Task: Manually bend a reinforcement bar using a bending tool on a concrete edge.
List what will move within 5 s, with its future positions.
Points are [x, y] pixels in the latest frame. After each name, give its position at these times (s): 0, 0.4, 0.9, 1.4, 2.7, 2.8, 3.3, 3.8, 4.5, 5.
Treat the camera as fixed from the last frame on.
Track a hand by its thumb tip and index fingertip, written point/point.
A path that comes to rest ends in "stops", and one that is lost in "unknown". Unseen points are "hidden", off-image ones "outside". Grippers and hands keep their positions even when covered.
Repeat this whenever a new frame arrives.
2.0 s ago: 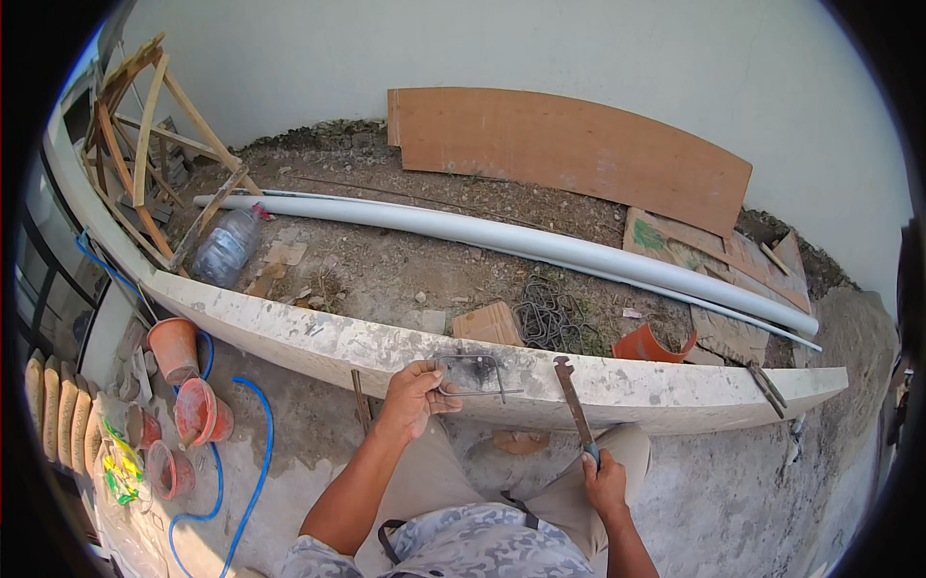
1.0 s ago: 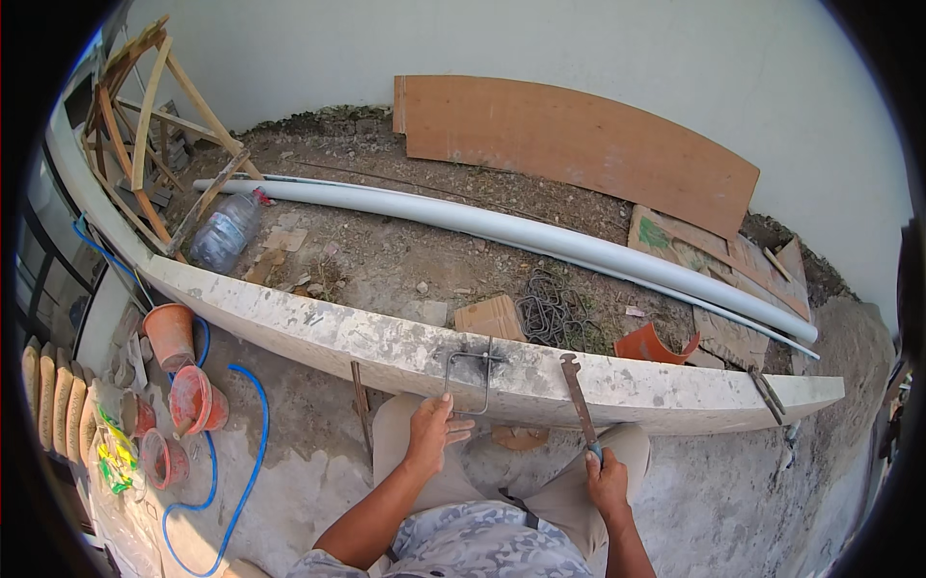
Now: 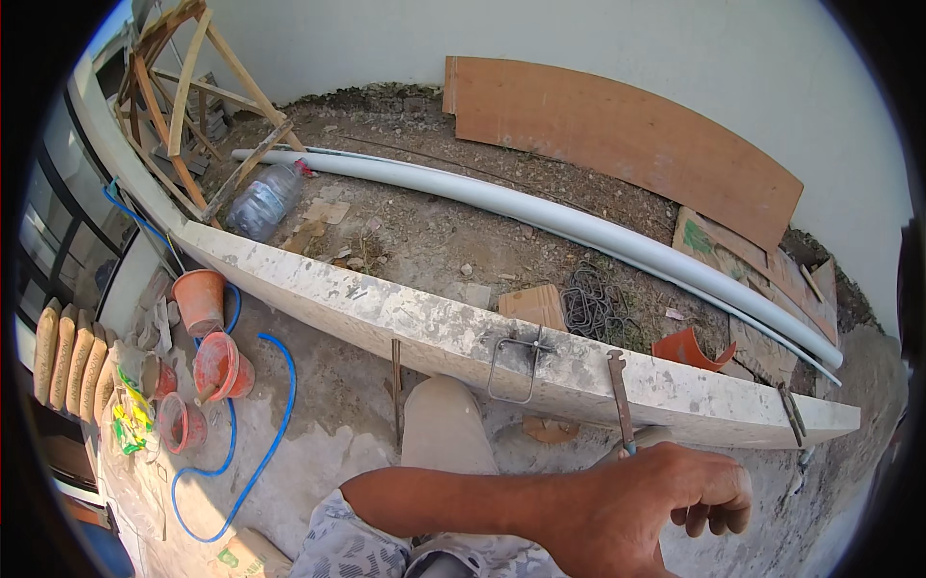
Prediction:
rebar bending tool with blue handle: [627, 433] [628, 432] [625, 433] [637, 426] [618, 268] [616, 275] [634, 318] [613, 425] [628, 430] [625, 431]
left hand: outside/[725, 533] outside/[719, 540] [490, 380]/[486, 387] [494, 368]/[492, 381] [494, 372]/[498, 386] [494, 372]/[498, 387] [492, 372]/[496, 386] [494, 365]/[497, 381] [519, 371]/[512, 377] [491, 381]/[484, 376]
right hand: [633, 450]/[648, 459] [620, 455]/[626, 461] [616, 451]/[622, 455] [634, 441]/[645, 430] [620, 271]/[616, 269] [614, 285]/[616, 277] [621, 332]/[642, 314] [601, 429]/[625, 436] [619, 443]/[627, 450] [618, 445]/[626, 450]

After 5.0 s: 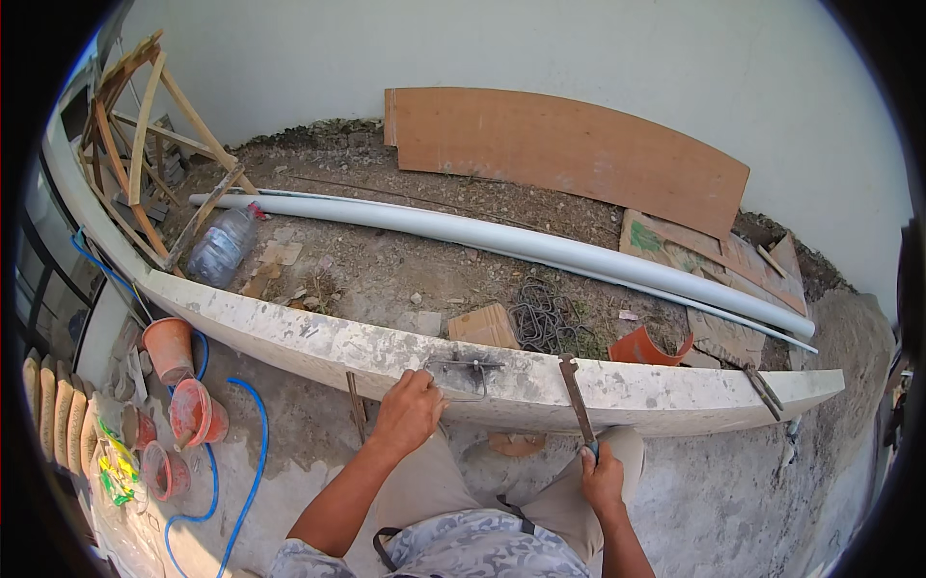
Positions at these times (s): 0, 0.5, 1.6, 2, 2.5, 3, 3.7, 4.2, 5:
rebar bending tool with blue handle: [587, 436] [590, 436] [576, 290] [560, 287] [564, 307] [575, 430] [586, 432] [580, 432] [595, 431]
short thin steel rebar: [456, 376] [450, 378] [458, 383] [459, 385] hidden hidden [454, 379] [511, 318] hidden
left hand: [443, 404]/[436, 400] [431, 392]/[420, 360] [448, 409]/[439, 361] [450, 410]/[441, 363] unknown
right hand: [583, 451]/[592, 455] [581, 454]/[589, 456] [586, 289]/[574, 290] [565, 284]/[554, 283] [557, 321]/[568, 298] [565, 437]/[591, 443] [583, 447]/[590, 443] [578, 449]/[586, 444] [585, 451]/[594, 452]

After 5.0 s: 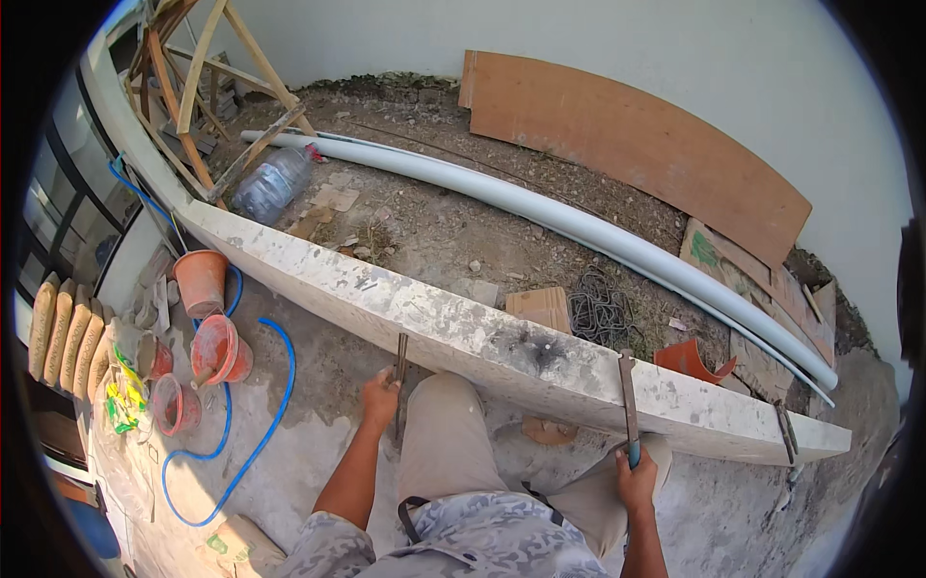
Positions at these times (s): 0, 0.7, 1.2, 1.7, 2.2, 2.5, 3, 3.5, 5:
rebar bending tool with blue handle: [632, 435] [630, 436] [623, 436] [654, 432] [657, 432] [659, 431] [658, 437] [661, 436] [634, 288]
short thin steel rebar: [396, 381] [373, 277] [527, 325] [536, 341] [539, 348] [542, 349] stops
left hand: [396, 380]/[391, 370] [384, 290]/[384, 283] [548, 341]/[555, 340] [567, 354]/[565, 353] [576, 360]/[577, 361] [583, 359]/[584, 361] [487, 328]/[490, 316] [486, 344]/[489, 331] [486, 371]/[492, 330]
right hand: [619, 452]/[626, 455] [618, 454]/[627, 456] [611, 456]/[622, 462] [642, 450]/[644, 461] [643, 451]/[645, 462] [643, 451]/[645, 463] [642, 451]/[646, 463] [651, 450]/[651, 462] [646, 284]/[637, 282]

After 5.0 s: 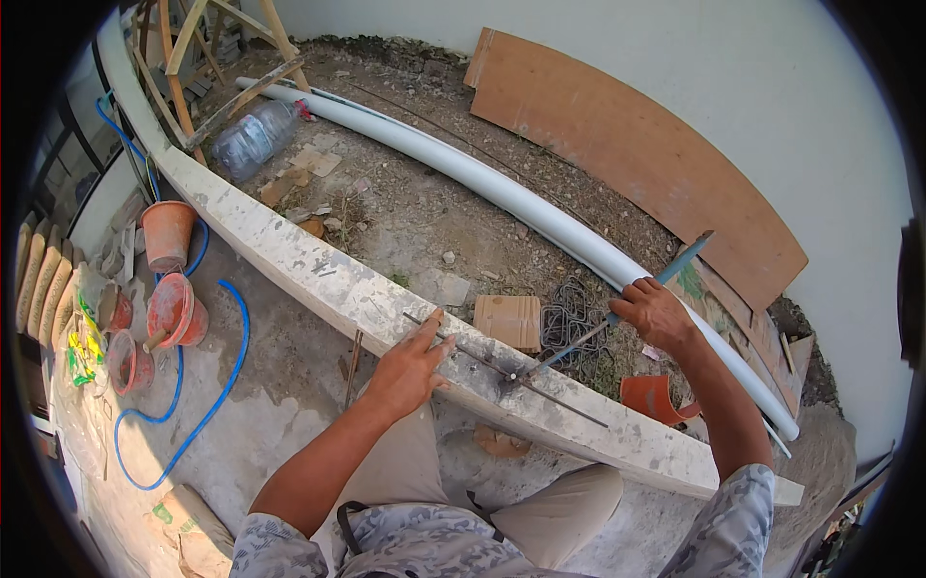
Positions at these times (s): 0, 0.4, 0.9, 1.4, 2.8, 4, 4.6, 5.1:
rebar bending tool with blue handle: [615, 316] [601, 311] [604, 315] [620, 370] [576, 467] [609, 475] [632, 374] [612, 314]
short thin steel rebar: [506, 374] [504, 376] [506, 374] [511, 383] [506, 368] [474, 352] [477, 357] [478, 362]
left hand: [441, 382]/[453, 339] [439, 384]/[451, 340] [439, 382]/[449, 339] [441, 383]/[453, 340] [473, 417]/[465, 393] [441, 405]/[451, 390] [446, 410]/[448, 412] [447, 414]/[447, 399]
right hand: [629, 314]/[620, 310] [618, 305]/[608, 302] [620, 314]/[607, 305] [611, 383]/[635, 366] [570, 478]/[582, 478] [597, 487]/[608, 485] [643, 379]/[637, 372] [622, 311]/[614, 309]

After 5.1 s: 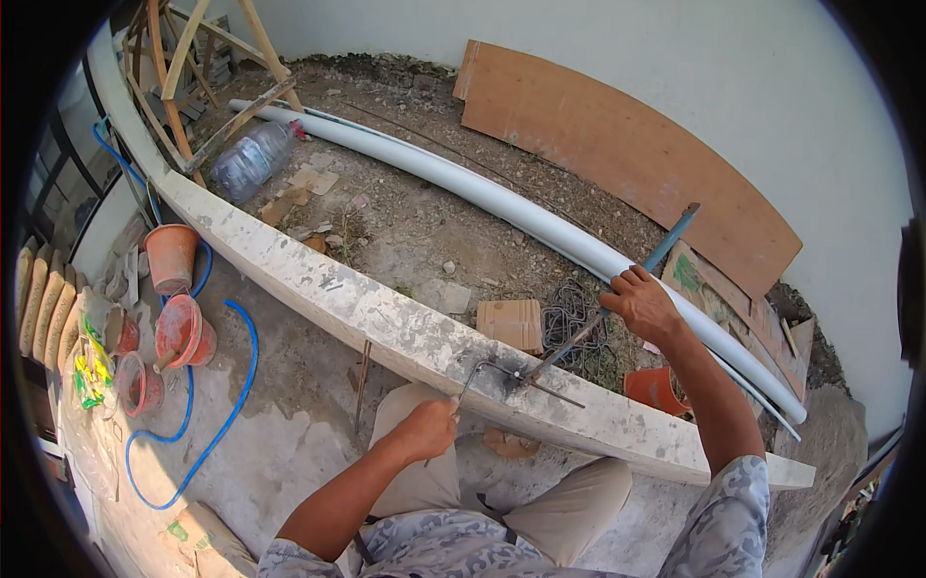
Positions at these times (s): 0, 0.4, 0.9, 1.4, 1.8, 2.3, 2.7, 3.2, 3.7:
rebar bending tool with blue handle: [608, 309] [605, 319] [608, 400] [581, 453] [571, 460] [580, 458] [598, 464] stops
short thin steel rebar: [482, 364] [480, 366] [481, 371] [486, 371] [482, 369] [483, 369] [487, 373] [495, 344] [496, 367]
left hand: [455, 416]/[454, 402] [453, 417]/[451, 407] [451, 418]/[451, 407] [458, 413]/[464, 408] [456, 409]/[462, 393] [453, 407]/[461, 389] [481, 377]/[489, 370] [495, 346]/[492, 345] [516, 364]/[519, 357]
right hand: [618, 306]/[610, 305] [611, 322]/[610, 314] [599, 407]/[626, 404] [572, 458]/[592, 464] [557, 461]/[576, 472] [572, 465]/[588, 468] [588, 471]/[594, 483] stops

